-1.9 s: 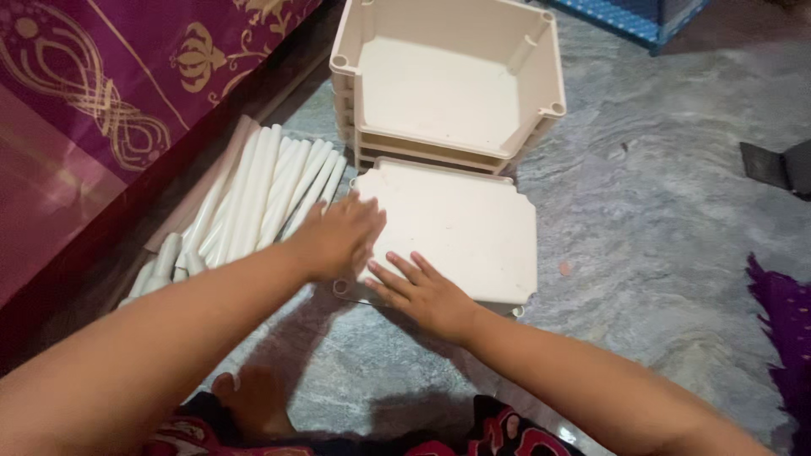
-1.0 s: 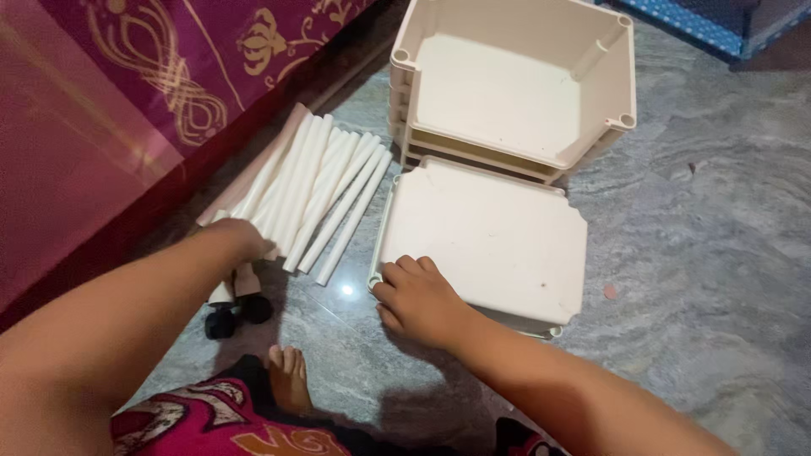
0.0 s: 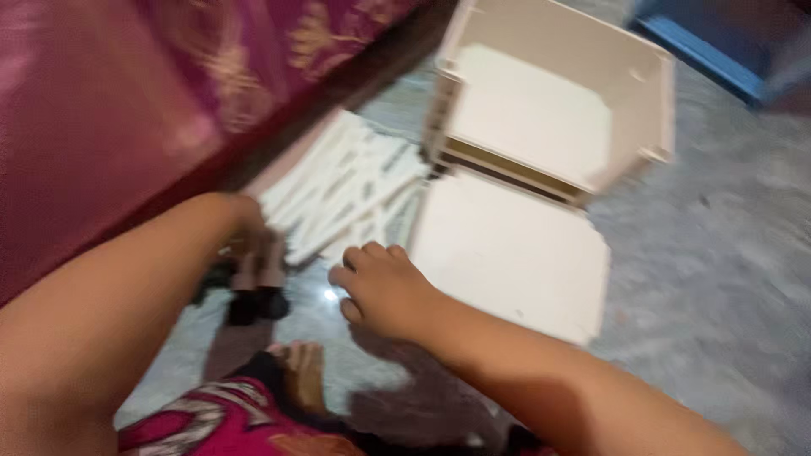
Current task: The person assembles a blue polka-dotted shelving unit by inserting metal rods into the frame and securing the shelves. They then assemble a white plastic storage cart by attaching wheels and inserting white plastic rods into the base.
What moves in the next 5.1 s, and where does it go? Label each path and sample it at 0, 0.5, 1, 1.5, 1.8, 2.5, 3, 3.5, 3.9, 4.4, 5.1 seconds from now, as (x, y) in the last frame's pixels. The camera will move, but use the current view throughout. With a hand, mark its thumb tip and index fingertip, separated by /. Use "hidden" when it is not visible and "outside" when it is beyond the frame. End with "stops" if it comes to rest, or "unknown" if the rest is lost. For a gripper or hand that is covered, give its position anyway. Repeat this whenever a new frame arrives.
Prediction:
black caster wheel with white stem: (271, 284) (292, 277) (293, 285) (417, 174) (649, 213) (691, 363) (684, 344) (638, 363) (623, 364) (622, 364) (614, 363)
left hand: (258, 252)/(253, 243) (297, 250)/(308, 240) (300, 247)/(300, 246) (390, 109)/(396, 125) (583, 148)/(571, 184) (519, 348)/(568, 324) (526, 335)/(567, 321) (524, 326)/(567, 320) (530, 326)/(567, 319) (526, 326)/(568, 319) (523, 323)/(567, 318)
right hand: (351, 306)/(338, 280) (295, 307)/(288, 266) (282, 319)/(279, 282) (396, 218)/(405, 128) (582, 233)/(627, 159) (649, 368)/(671, 331) (657, 340)/(684, 307) (621, 378)/(627, 345) (610, 375)/(613, 343) (608, 378)/(609, 347) (603, 375)/(614, 349)

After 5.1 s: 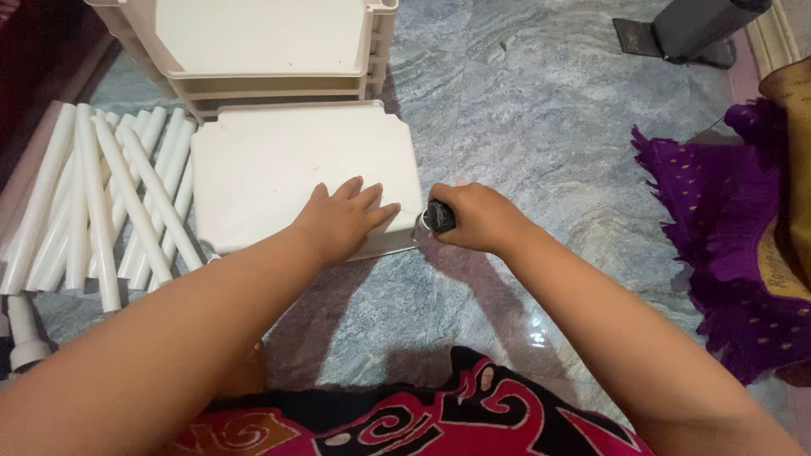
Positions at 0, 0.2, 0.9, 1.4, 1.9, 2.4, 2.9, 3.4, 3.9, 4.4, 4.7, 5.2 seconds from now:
right hand: (436, 236)/(436, 209) (445, 230)/(416, 204) (442, 238)/(421, 207) (429, 227)/(440, 210) (439, 228)/(432, 219) (441, 233)/(421, 222) (432, 246)/(413, 200) (433, 230)/(435, 206) (435, 239)/(418, 196) (423, 231)/(434, 190) (450, 217)/(424, 204) (449, 218)/(441, 210)

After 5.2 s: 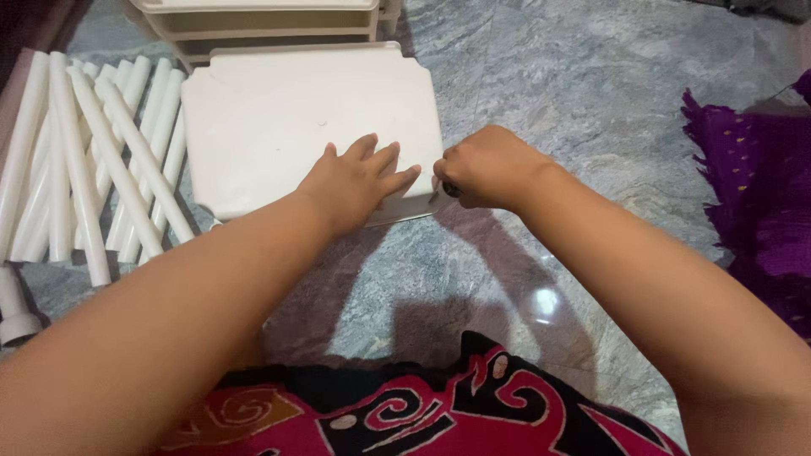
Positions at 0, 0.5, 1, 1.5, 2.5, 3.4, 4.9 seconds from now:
white plastic base tray: (310, 134) (310, 134) (310, 134) (323, 151) (315, 175) (320, 131) (363, 135)
black caster wheel with white stem: (444, 187) (440, 188) (476, 172) (466, 183) (430, 222) (363, 250) (400, 268)
left hand: (373, 205)/(416, 169) (375, 200)/(415, 165) (384, 192)/(421, 164) (400, 213)/(440, 182) (294, 131)/(302, 151) (281, 135)/(279, 145) (317, 130)/(314, 151)
right hand: (468, 192)/(459, 183) (449, 195)/(439, 164) (458, 185)/(463, 172) (485, 217)/(484, 200) (420, 259)/(438, 215) (347, 296)/(380, 261) (399, 299)/(407, 295)

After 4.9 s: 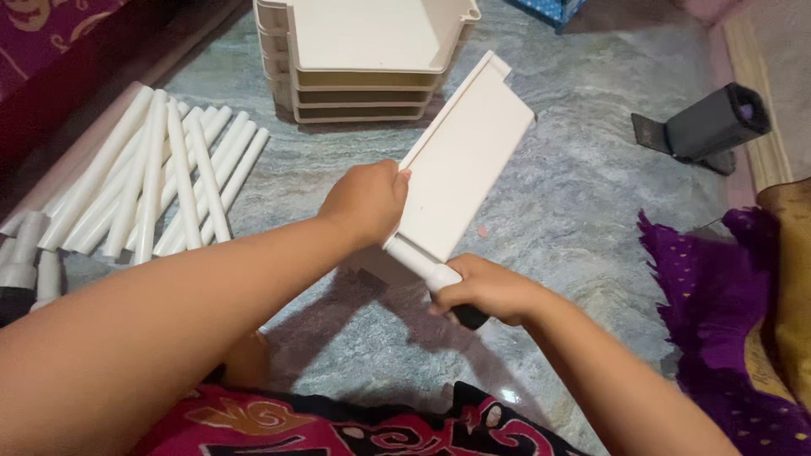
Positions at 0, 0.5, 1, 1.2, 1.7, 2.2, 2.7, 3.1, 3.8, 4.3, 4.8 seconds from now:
white plastic base tray: (446, 177) (439, 167) (434, 171) (428, 165) (422, 164) (451, 151) (461, 168) (503, 154) (446, 221) (472, 199) (472, 199)
black caster wheel with white stem: (442, 282) (449, 258) (445, 256) (443, 253) (444, 251) (454, 267) (444, 296) (434, 303) (405, 298) (480, 273) (480, 273)
left hand: (407, 171)/(394, 187) (406, 167)/(395, 182) (398, 170)/(389, 186) (393, 164)/(384, 179) (383, 166)/(376, 179) (402, 171)/(393, 186) (411, 178)/(397, 188) (416, 190)/(400, 200) (402, 193)/(391, 213) (386, 162)/(364, 166) (147, 166)/(157, 170)
right hand: (439, 306)/(443, 306) (455, 275)/(464, 258) (453, 265)/(468, 253) (454, 263)/(468, 244) (431, 273)/(455, 256) (438, 284)/(459, 269) (449, 267)/(436, 291) (518, 218)/(521, 205) (501, 229)/(545, 179) (426, 197)/(437, 170) (113, 195)/(118, 142)

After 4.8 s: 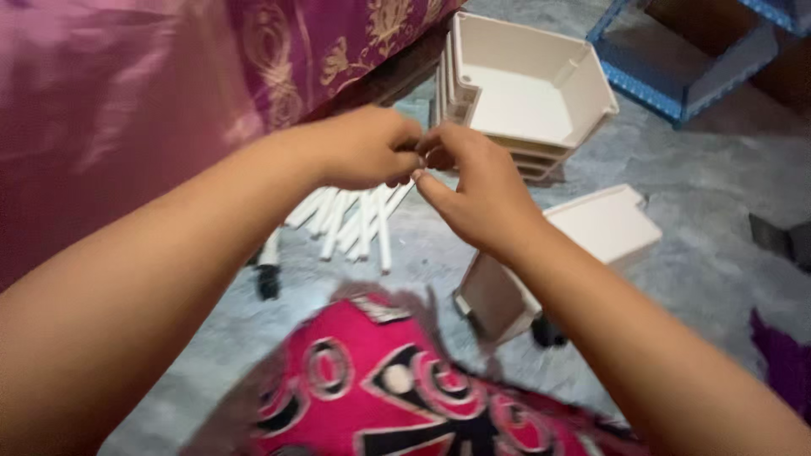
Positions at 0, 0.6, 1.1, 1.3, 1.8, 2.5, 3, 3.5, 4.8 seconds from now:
white plastic base tray: (564, 260) (564, 260) (564, 260) (564, 260) (564, 260) (564, 260) (553, 231) (578, 225) (622, 243)
black caster wheel with white stem: (542, 327) (542, 327) (542, 327) (542, 327) (542, 327) (542, 327) (525, 285) (516, 296) (553, 330)
black caster wheel with white stem: (361, 201) (361, 201) (361, 201) (243, 163) (272, 135) (536, 160) (649, 225) (667, 229) (670, 285)
left hand: (414, 163)/(408, 167) (248, 200)/(250, 206) (253, 217)/(252, 208) (269, 225)/(256, 215) (275, 213)/(262, 210) (496, 166)/(490, 165) (538, 189)/(537, 180) (567, 175)/(548, 182) (513, 194)/(523, 209)
right hand: (417, 173)/(424, 147) (244, 217)/(244, 186) (266, 222)/(275, 206) (277, 231)/(286, 218) (273, 210)/(270, 222) (523, 170)/(493, 173) (629, 228)/(597, 224) (639, 237)/(617, 233) (613, 291)/(631, 280)

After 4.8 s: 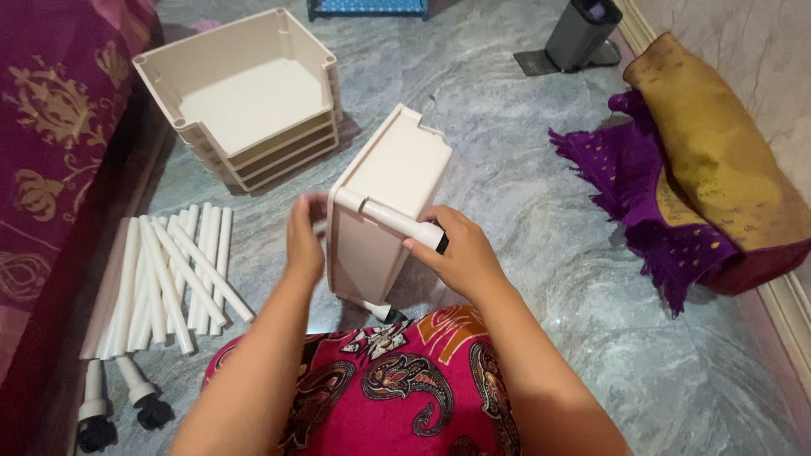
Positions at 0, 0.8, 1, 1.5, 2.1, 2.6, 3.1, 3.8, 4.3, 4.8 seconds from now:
white plastic base tray: (384, 203) (379, 212) (386, 215) (363, 212) (362, 214) (365, 224) (372, 225) (390, 222) stops
black caster wheel with white stem: (381, 312) (377, 322) (385, 324) (376, 321) (379, 324) (384, 328) (385, 329) hidden hidden hidden
black caster wheel with white stem: (416, 229) (396, 241) (392, 242) (393, 242) (400, 247) (395, 257) (409, 267) (420, 258) (414, 259) (422, 261)
left hand: (301, 201)/(327, 203) (345, 183)/(356, 193) (350, 187)/(359, 196) (327, 197)/(333, 198) (327, 204)/(336, 206) (332, 207)/(339, 213) (336, 213)/(343, 221) (353, 202)/(355, 215) (353, 205)/(355, 215) (360, 207)/(356, 219)
right hand: (408, 245)/(422, 222) (395, 262)/(402, 231) (399, 264)/(405, 235) (383, 255)/(391, 235) (396, 261)/(410, 254) (401, 277)/(407, 241) (407, 254)/(414, 268) (410, 274)/(428, 278) (421, 278)/(425, 252) (428, 286)/(438, 260)

